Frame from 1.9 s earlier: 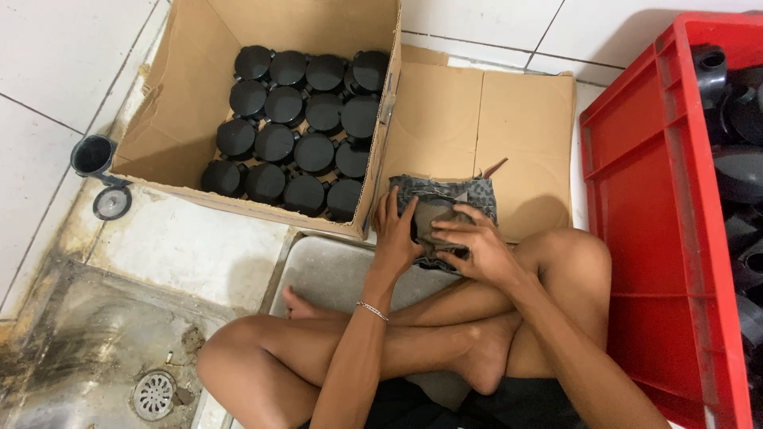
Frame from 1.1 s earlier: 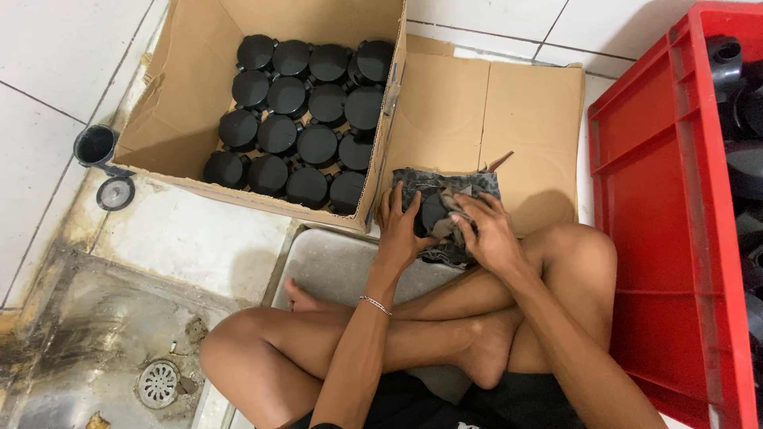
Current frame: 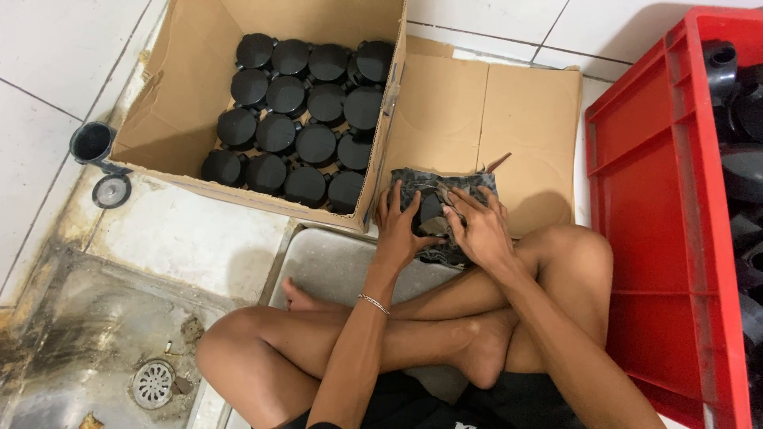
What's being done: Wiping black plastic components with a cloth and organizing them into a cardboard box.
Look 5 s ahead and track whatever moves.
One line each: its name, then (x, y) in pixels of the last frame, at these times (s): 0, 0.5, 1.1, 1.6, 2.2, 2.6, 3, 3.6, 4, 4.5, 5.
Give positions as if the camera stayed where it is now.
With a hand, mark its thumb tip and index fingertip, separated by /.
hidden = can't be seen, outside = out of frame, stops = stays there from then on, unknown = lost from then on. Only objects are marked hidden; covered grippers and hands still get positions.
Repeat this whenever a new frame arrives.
left hand: (440, 235)/(418, 190) (427, 236)/(417, 195) (425, 235)/(414, 191) (431, 235)/(414, 193) (431, 236)/(415, 196) (436, 236)/(414, 193) (433, 237)/(415, 195) (434, 238)/(414, 192) (436, 235)/(414, 190) (430, 249)/(417, 192) (441, 222)/(422, 200)
right hand: (446, 209)/(448, 198) (434, 245)/(425, 228) (444, 220)/(444, 202) (439, 255)/(433, 233) (427, 226)/(425, 207) (445, 252)/(445, 227) (434, 216)/(437, 199) (445, 254)/(443, 232) (444, 213)/(446, 195) (439, 244)/(431, 222) (457, 214)/(455, 196)

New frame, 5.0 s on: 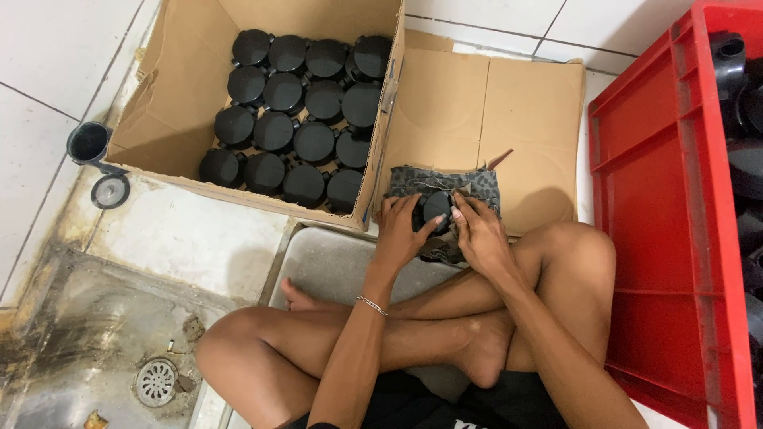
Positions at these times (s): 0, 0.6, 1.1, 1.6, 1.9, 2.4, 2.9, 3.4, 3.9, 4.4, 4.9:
small gray-brown wiping cloth: (459, 209) (457, 212) (458, 213) (450, 214) (446, 212) (442, 206) (458, 211) (463, 216) (446, 209) (451, 210) (458, 211)
left hand: (441, 220)/(421, 198) (428, 209)/(400, 202) (432, 213)/(406, 192) (437, 221)/(428, 198) stops
right hand: (456, 211)/(454, 193) (462, 205)/(454, 206) (471, 202)/(458, 193) (456, 217)/(444, 198) (449, 218)/(442, 202) (438, 228)/(426, 212) (459, 205)/(450, 201) (468, 202)/(461, 194) (440, 224)/(431, 209) (445, 217)/(437, 203) (458, 206)/(454, 191)

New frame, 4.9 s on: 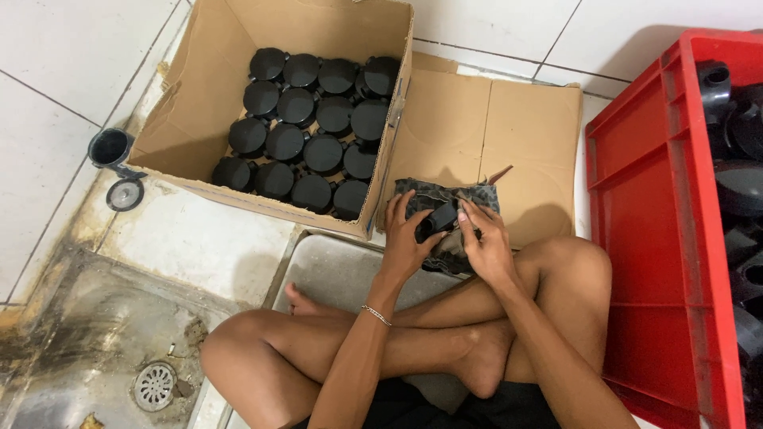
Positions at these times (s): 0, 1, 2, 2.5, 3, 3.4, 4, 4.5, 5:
black round plastic component: (438, 220) (441, 219) (433, 219) (428, 220) (427, 221) (434, 216) (431, 219) (444, 205) (436, 216)
small gray-brown wiping cloth: (463, 220) (466, 221) (456, 216) (445, 213) (446, 212) (461, 217) (456, 218) (480, 206) (460, 220)
right hand: (463, 215)/(459, 201) (468, 214)/(462, 207) (459, 213)/(450, 210) (448, 227)/(434, 213) (449, 229)/(435, 218) (465, 209)/(459, 196) (454, 218)/(449, 199) (491, 209)/(489, 194) (467, 214)/(462, 195)

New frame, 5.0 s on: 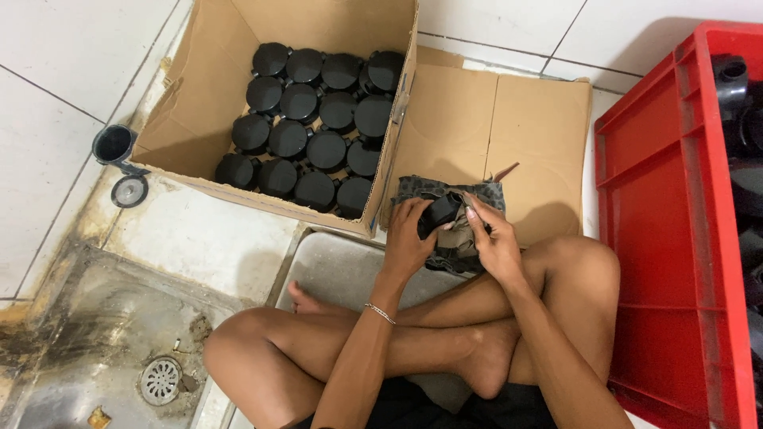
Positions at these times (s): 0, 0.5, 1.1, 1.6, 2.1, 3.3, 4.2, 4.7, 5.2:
small gray-brown wiping cloth: (463, 217) (471, 212) (455, 206) (454, 206) (451, 206) (451, 206) (458, 203) (464, 205) (467, 206)
right hand: (470, 211)/(466, 192) (482, 209)/(478, 192) (456, 220)/(448, 204) (454, 222)/(443, 207) (450, 220)/(440, 205) (453, 223)/(442, 207) (463, 217)/(453, 202) (453, 218)/(450, 198) (445, 230)/(450, 201)

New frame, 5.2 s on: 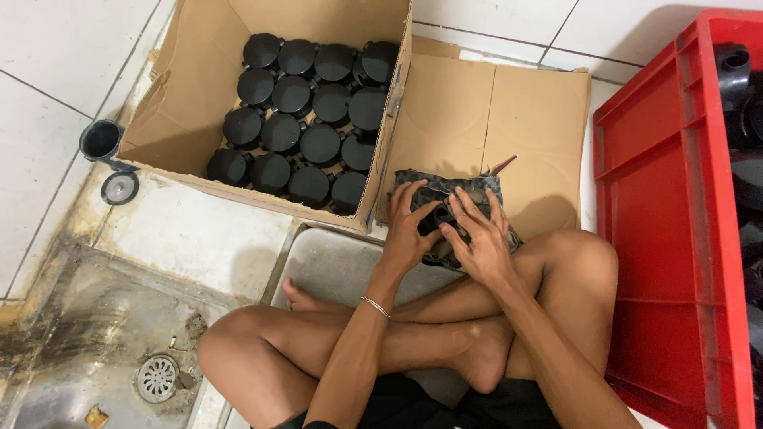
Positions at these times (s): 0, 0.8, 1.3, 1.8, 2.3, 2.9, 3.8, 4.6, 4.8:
right hand: (443, 226)/(448, 197) (445, 234)/(447, 205) (449, 234)/(448, 205) (448, 229)/(447, 200) (450, 224)/(447, 198) (453, 230)/(450, 203) (451, 219)/(449, 194) (448, 229)/(445, 205) (462, 223)/(450, 202)

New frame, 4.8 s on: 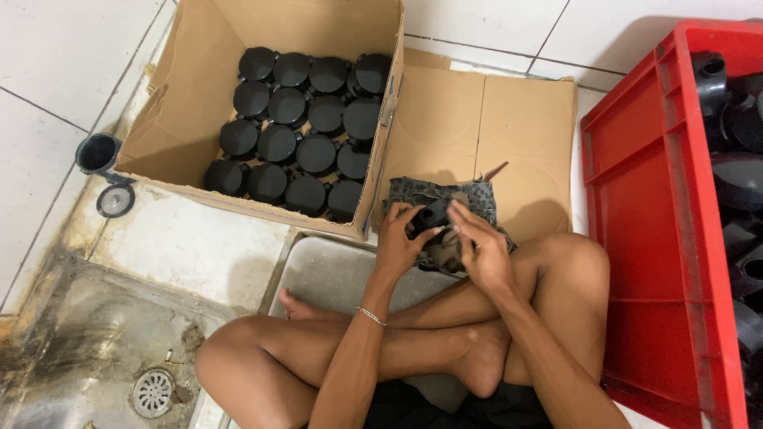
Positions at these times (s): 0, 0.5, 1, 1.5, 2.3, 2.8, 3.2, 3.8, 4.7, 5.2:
right hand: (459, 229)/(446, 209) (462, 223)/(455, 199) (453, 222)/(441, 207) (465, 207)/(450, 220) (462, 222)/(437, 209) (466, 212)/(448, 197) (468, 212)/(462, 189) (481, 213)/(475, 207) (457, 216)/(454, 199) (450, 224)/(444, 206)

